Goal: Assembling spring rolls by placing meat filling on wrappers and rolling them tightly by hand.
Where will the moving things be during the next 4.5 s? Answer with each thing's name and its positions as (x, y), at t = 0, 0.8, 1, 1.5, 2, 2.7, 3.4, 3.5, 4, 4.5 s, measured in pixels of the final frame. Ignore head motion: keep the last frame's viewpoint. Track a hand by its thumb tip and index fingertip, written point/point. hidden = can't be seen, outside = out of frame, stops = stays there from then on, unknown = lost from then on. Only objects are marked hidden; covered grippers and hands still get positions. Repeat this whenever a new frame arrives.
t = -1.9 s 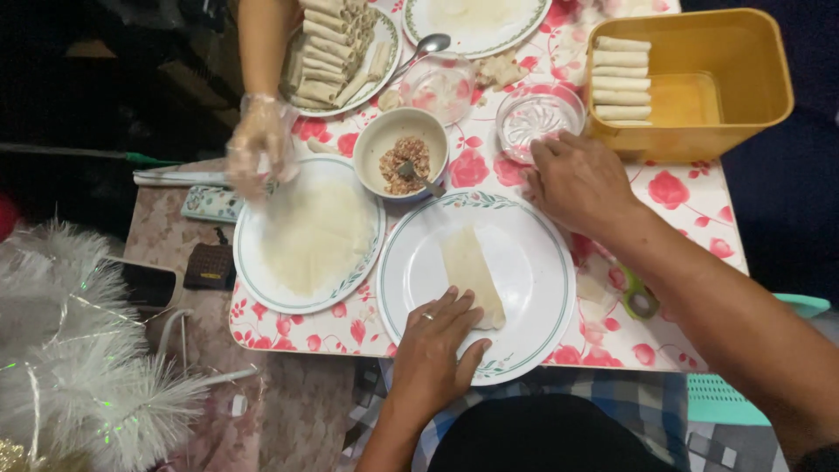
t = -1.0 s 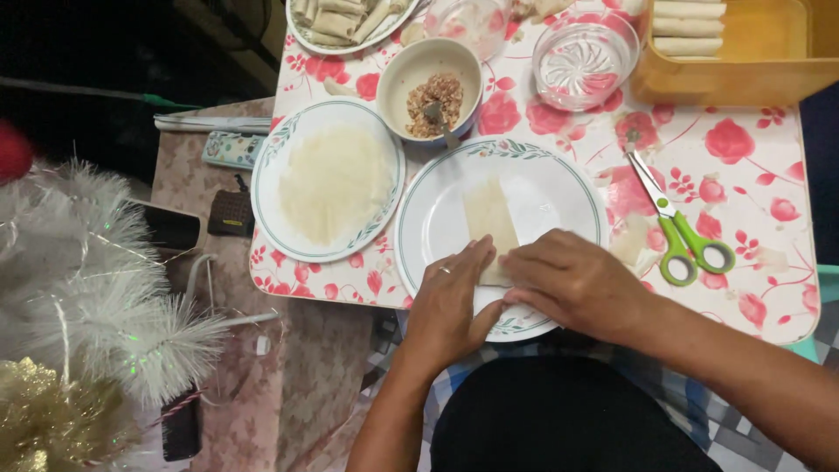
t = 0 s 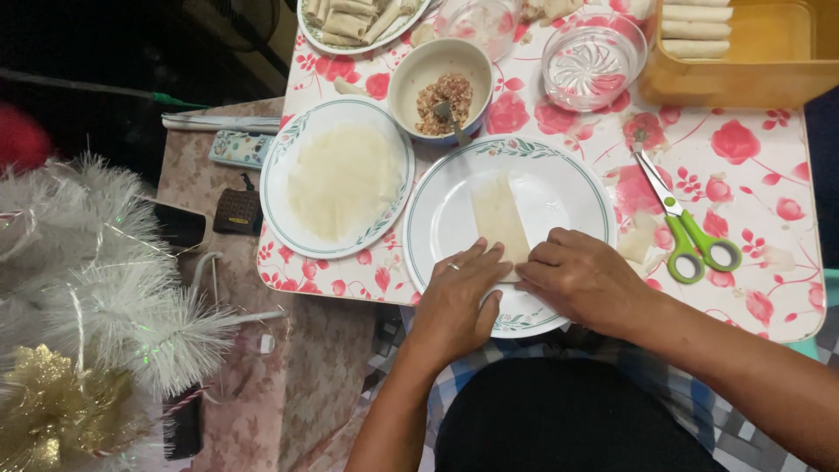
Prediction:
left hand: (498, 294)/(514, 265) (514, 290)/(521, 269) (516, 292)/(519, 276) (513, 290)/(519, 271) (515, 286)/(519, 276) (513, 284)/(518, 278) (515, 280)/(513, 278) (510, 279)/(511, 277) (508, 281)/(508, 276) (502, 271)/(504, 268)

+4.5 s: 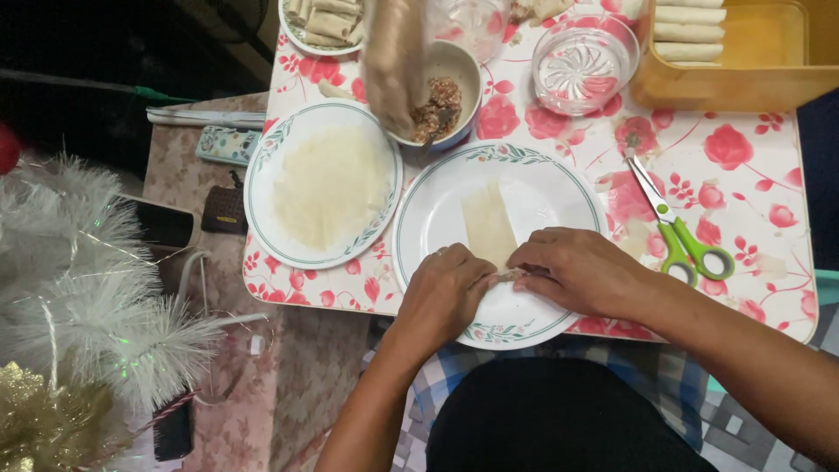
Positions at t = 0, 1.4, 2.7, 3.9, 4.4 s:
left hand: (491, 276)/(493, 272) (487, 276)/(491, 266) (494, 269)/(492, 261) (490, 259)/(489, 255) (487, 253)/(491, 253)
right hand: (519, 282)/(521, 271) (516, 266)/(512, 263) (512, 270)/(516, 265) (504, 264)/(504, 255) (507, 254)/(508, 252)

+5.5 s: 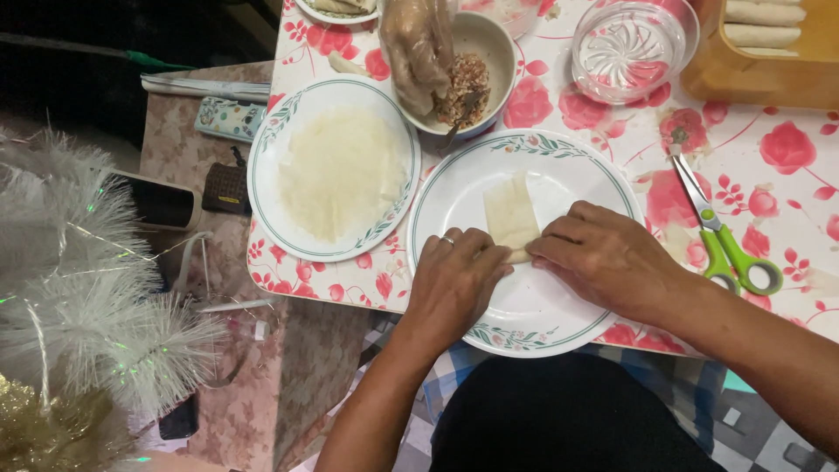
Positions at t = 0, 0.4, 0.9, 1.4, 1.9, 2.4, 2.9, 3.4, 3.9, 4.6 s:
spring roll wrapper with meat filling: (513, 223) (512, 221) (510, 221) (508, 217) (507, 215) (506, 214) (506, 207) (506, 202) (506, 193) (502, 187)
left hand: (508, 263)/(509, 253) (508, 263)/(507, 244) (503, 257)/(501, 249) (505, 255)/(508, 243) (504, 248)/(504, 235) (504, 244)/(498, 232) (505, 232)/(501, 223) (502, 223)/(498, 213) (504, 209)/(498, 199) (503, 198)/(496, 176)
right hand: (534, 256)/(536, 251) (527, 254)/(533, 253) (529, 256)/(532, 249) (525, 258)/(527, 247) (525, 240)/(528, 241) (521, 241)/(525, 237) (517, 234)/(520, 227) (521, 222)/(527, 219) (519, 209)/(526, 206) (516, 193)/(524, 189)

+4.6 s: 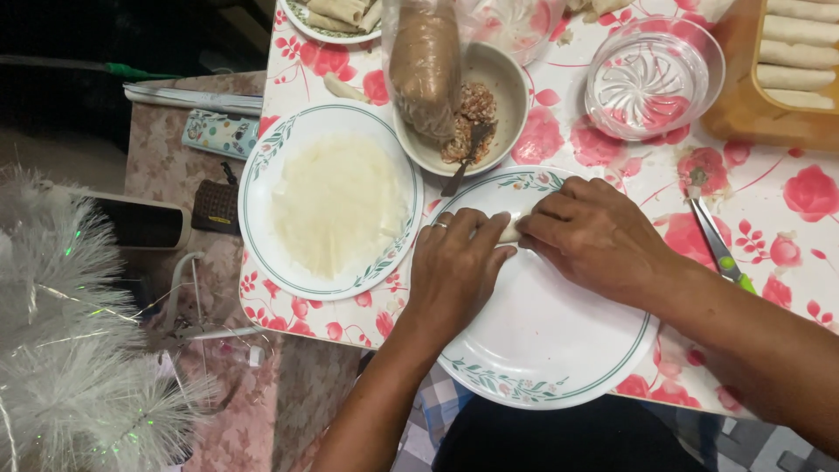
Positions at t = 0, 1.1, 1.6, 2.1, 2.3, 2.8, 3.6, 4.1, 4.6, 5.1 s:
spring roll wrapper with meat filling: (510, 231) (521, 248) (535, 307) (530, 331) (523, 332) (546, 337) (556, 347) stops
left hand: (512, 245)/(504, 220) (511, 254)/(511, 240) (533, 318)/(543, 297) (521, 333)/(526, 309) (527, 343)/(526, 306) (539, 352)/(544, 324) (548, 356)/(548, 327) (551, 357)/(554, 329) stops
right hand: (525, 238)/(533, 233) (524, 257)/(526, 243) (540, 305)/(528, 293) (537, 346)/(524, 322) (537, 342)/(527, 320) (559, 351)/(566, 315) (577, 361)/(573, 357) stops

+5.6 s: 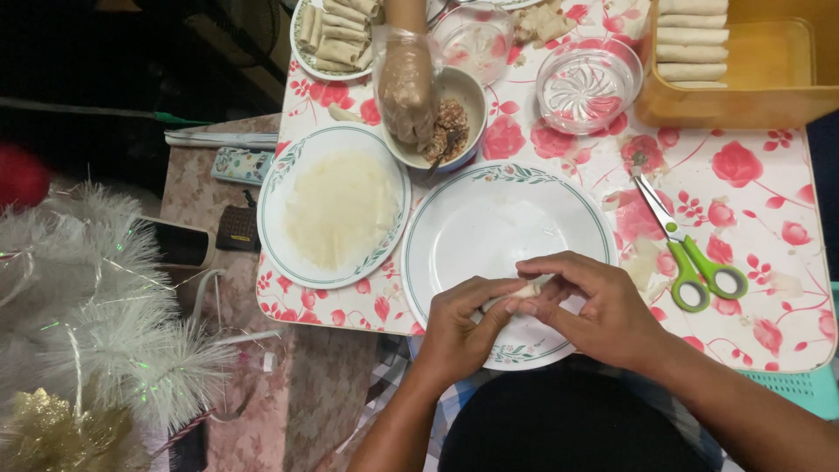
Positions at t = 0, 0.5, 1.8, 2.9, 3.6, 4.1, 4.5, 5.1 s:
right hand: (524, 304)/(518, 267) (529, 300)/(519, 282) (530, 313)/(523, 280) (530, 299)/(523, 285) stops

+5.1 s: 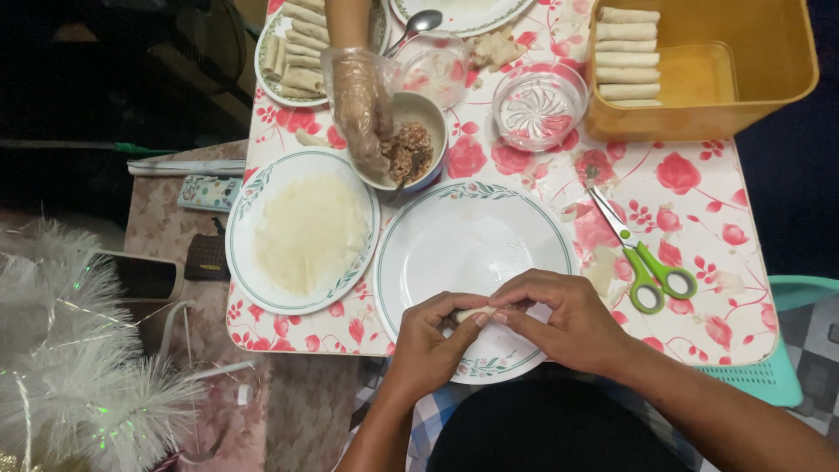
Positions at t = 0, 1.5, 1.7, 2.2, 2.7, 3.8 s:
spring roll wrapper with meat filling: (477, 313) (503, 292) (538, 245) (647, 23) (631, 34) (633, 37)
left hand: (488, 315)/(494, 303) (496, 309)/(484, 263) (490, 305)/(472, 256) (465, 304)/(444, 259) (466, 299)/(450, 255) (441, 312)/(426, 270)
right hand: (496, 314)/(486, 305) (518, 294)/(512, 284) (555, 248)/(549, 237) (662, 17)/(672, 13) (641, 25)/(653, 22) (644, 46)/(640, 52)

